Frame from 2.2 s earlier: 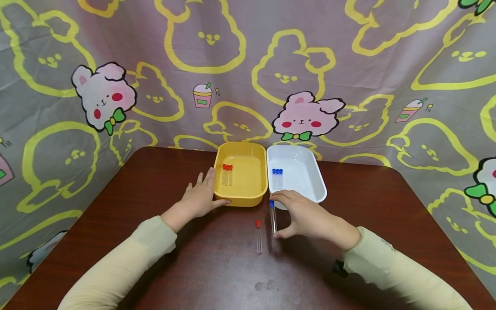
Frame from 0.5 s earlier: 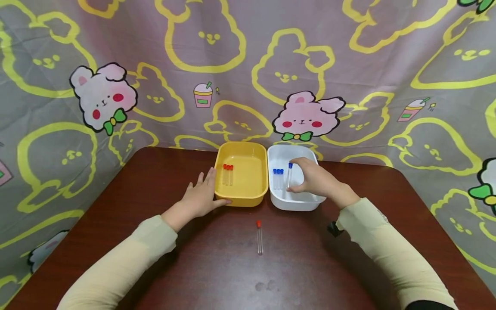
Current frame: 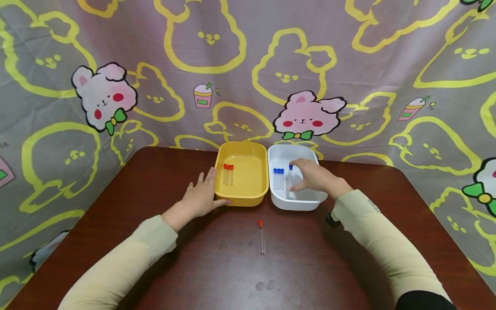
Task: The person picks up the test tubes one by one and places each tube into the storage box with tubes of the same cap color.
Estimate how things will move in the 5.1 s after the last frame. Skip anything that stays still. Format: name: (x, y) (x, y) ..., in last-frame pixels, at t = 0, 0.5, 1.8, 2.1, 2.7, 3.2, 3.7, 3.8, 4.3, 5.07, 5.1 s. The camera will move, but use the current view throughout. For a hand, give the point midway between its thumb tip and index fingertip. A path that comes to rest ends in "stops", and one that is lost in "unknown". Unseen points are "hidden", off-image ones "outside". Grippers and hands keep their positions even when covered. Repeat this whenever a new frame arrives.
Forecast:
right hand: (290, 178) (288, 181) (285, 180) (285, 179) (284, 175) (285, 169) (288, 170) (288, 171) (285, 182) (273, 202) (272, 204)

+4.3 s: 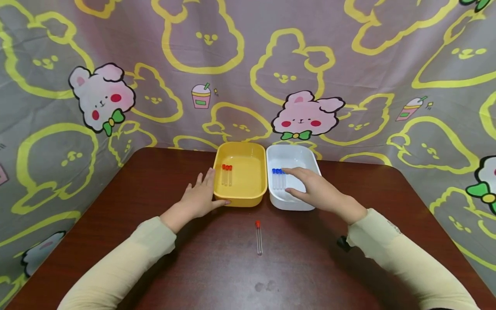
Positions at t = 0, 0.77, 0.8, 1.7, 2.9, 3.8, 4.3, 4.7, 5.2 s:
red-capped test tube: (259, 237) (259, 237) (259, 237) (259, 237) (258, 238) (259, 238) (258, 235) (258, 231) (257, 221)
right hand: (283, 182) (272, 202) (271, 204) (259, 230) (257, 236) (258, 237) (257, 233) (257, 230) (256, 220)

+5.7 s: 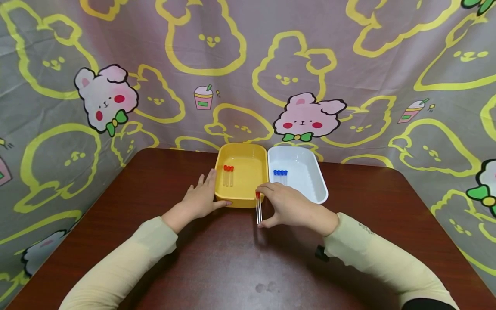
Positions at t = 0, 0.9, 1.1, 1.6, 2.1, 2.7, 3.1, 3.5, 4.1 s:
red-capped test tube: (259, 208) (257, 192) (256, 188) (251, 182) (248, 178) (242, 177) (239, 177) (238, 177) hidden
right hand: (258, 208) (256, 191) (256, 188) (250, 183) (247, 178) (241, 177) (238, 176) (236, 177) unknown

